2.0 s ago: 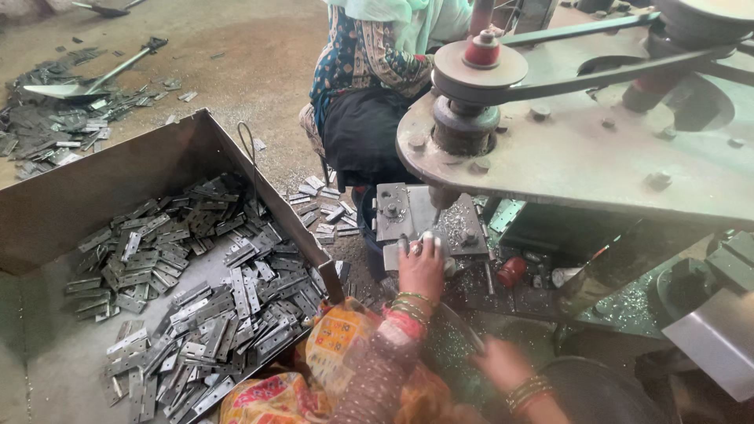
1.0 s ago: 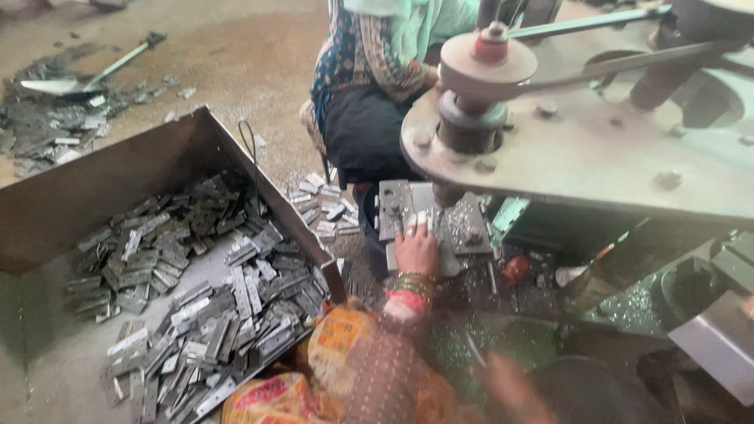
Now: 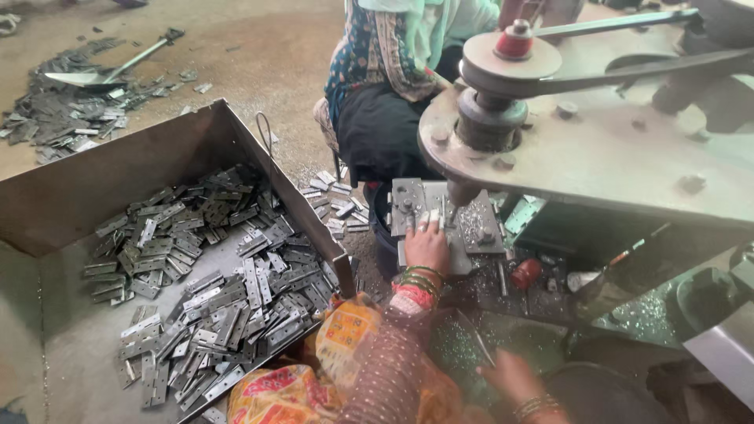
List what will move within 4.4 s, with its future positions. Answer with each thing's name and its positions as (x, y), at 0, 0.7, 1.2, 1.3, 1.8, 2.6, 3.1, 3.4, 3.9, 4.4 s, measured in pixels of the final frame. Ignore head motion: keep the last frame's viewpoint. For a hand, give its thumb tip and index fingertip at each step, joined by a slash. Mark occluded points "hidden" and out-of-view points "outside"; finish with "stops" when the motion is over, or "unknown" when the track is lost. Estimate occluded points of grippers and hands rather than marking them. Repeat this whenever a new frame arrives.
drill press feed lever: (483, 346) (506, 333) (508, 343) (510, 345) (493, 337) (490, 332) (491, 328) (488, 334) (486, 344) (490, 333)
steel hinge: hidden hidden (300, 272) (301, 260) (435, 238) (443, 225) stops
left hand: (441, 240)/(439, 236) (341, 264)/(324, 254) (305, 282)/(304, 266) (306, 272)/(293, 258) (462, 257)/(441, 234) (455, 247)/(447, 239) (450, 245)/(448, 237) (451, 242)/(448, 237) (449, 242)/(445, 236) (455, 251)/(446, 242)
right hand: (477, 367)/(494, 364) (498, 353)/(516, 352) (496, 362)/(516, 355) (497, 362)/(516, 353) (486, 357)/(503, 352) stops

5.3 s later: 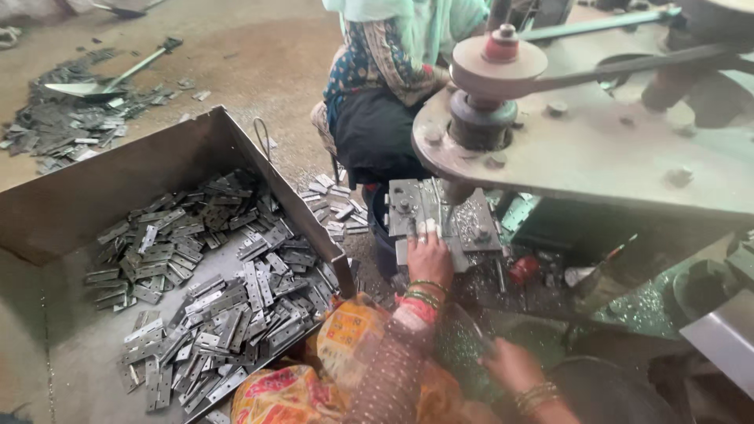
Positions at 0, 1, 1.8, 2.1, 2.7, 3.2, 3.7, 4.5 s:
steel hinge: hidden hidden (449, 245) (436, 238) (435, 225) (433, 218) (445, 203) (444, 209)
left hand: (443, 249)/(438, 241) (437, 241)/(434, 236) (452, 261)/(449, 251) (437, 258)/(432, 234) (445, 248)/(439, 233) (441, 243)/(438, 237) (449, 249)/(442, 240) (444, 237)/(442, 231)
right hand: (479, 363)/(491, 358) (473, 365)/(491, 359) (478, 351)/(493, 348) (478, 350)/(494, 344) (477, 363)/(488, 357) (477, 365)/(485, 353) (489, 351)/(502, 346) (490, 354)/(508, 349)

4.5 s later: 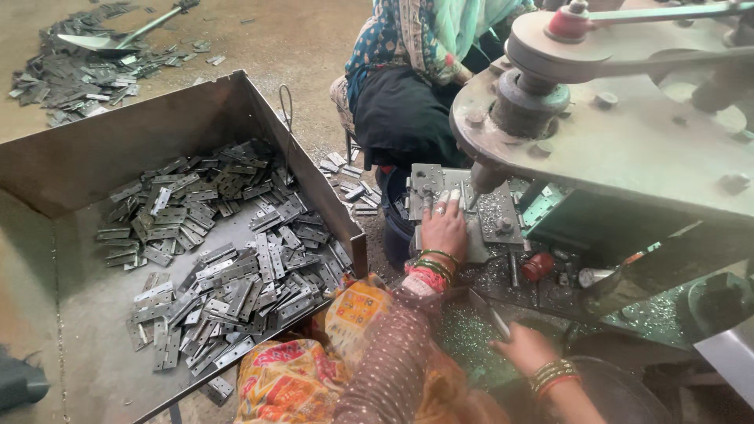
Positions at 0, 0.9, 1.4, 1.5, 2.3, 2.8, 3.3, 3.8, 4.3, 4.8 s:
steel hinge: hidden hidden hidden hidden (306, 287) (396, 229) (451, 236) (453, 220) (444, 234) (459, 218)
left hand: (459, 224)/(457, 218) (315, 295)/(303, 274) (310, 302)/(314, 280) (312, 297)/(317, 283) (323, 305)/(322, 285) (417, 263)/(406, 224) (470, 273)/(453, 245) (450, 228)/(447, 212) (447, 259)/(433, 236) (472, 237)/(460, 222)
right hand: (492, 344)/(511, 341) (496, 331)/(516, 336) (494, 329)/(512, 335) (494, 330)/(511, 336) (491, 332)/(507, 336) (493, 332)/(509, 334) (487, 337)/(508, 337) stops

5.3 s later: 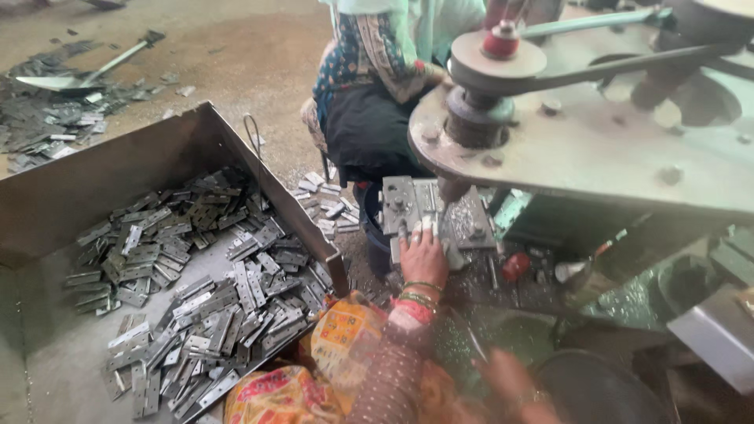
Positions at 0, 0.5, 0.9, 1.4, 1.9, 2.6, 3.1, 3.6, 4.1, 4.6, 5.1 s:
drill press feed lever: (477, 344) (472, 333) (473, 347) (479, 344) (481, 329) (482, 330) (476, 332) (477, 332) (475, 353) (500, 327) (482, 329)
steel hinge: (430, 225) (426, 215) (429, 219) (430, 207) hidden hidden hidden hidden hidden hidden hidden
steel hinge: hidden hidden hidden hidden (449, 256) (439, 239) (431, 221) (429, 210) (426, 214) (433, 201) (433, 201)
left hand: (436, 253)/(433, 247) (435, 246)/(430, 240) (436, 246)/(428, 241) (438, 238)/(435, 231) (447, 267)/(447, 259) (446, 261)/(437, 235) (436, 244)/(431, 235) (434, 239)/(430, 233) (436, 236)/(429, 234) (330, 293)/(313, 280) (294, 320)/(291, 305)
right hand: (472, 367)/(485, 363) (472, 359)/(486, 357) (466, 367)/(473, 356) (471, 361)/(483, 355) (477, 350)/(492, 344) (476, 349)/(494, 343) (476, 356)/(490, 348) (476, 354)/(490, 343) (470, 363)/(487, 360) (491, 345)/(509, 347) (478, 348)/(492, 343)

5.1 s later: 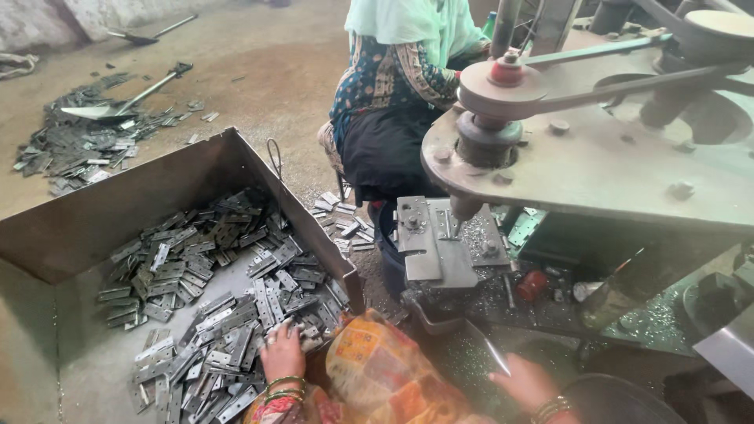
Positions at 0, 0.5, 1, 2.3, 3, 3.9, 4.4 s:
drill press feed lever: (497, 357) (503, 355) (505, 356) (515, 357) (503, 351) (496, 375) (493, 386)
steel hinge: hidden hidden hidden (244, 345) (408, 260) (444, 245) (444, 250)
left hand: (307, 344)/(304, 328) (297, 338)/(301, 324) (321, 347)/(323, 322) (273, 354)/(252, 330) (410, 282)/(411, 259) (455, 279)/(450, 268) (454, 278)/(449, 267)
right hand: (493, 377)/(508, 373) (495, 376)/(514, 379) (496, 375)/(517, 381) (509, 381)/(523, 379) (497, 372)/(519, 369) (490, 389)/(504, 381) (487, 396)/(500, 385)

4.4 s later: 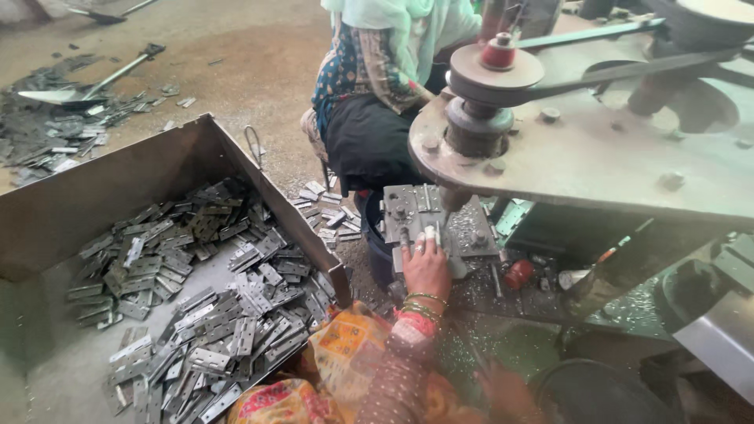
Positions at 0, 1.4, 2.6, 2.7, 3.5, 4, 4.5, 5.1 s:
drill press feed lever: (478, 358) (480, 353) (482, 334) (482, 332) (477, 339) (483, 334) (482, 335) (478, 348)
steel hinge: hidden hidden (430, 238) (425, 234) (433, 229) (432, 220) (429, 210) (430, 209)
left hand: (441, 256)/(436, 245) (436, 250)/(432, 242) (442, 260)/(439, 242) (437, 261)/(424, 241) (436, 247)/(434, 236) (437, 243)/(434, 235) stops
right hand: (473, 367)/(486, 356) (474, 367)/(488, 358) (480, 355)/(493, 348) (481, 354)/(494, 345) (481, 363)/(490, 355) (480, 354)/(494, 346) (480, 362)/(496, 360) (473, 367)/(487, 356)

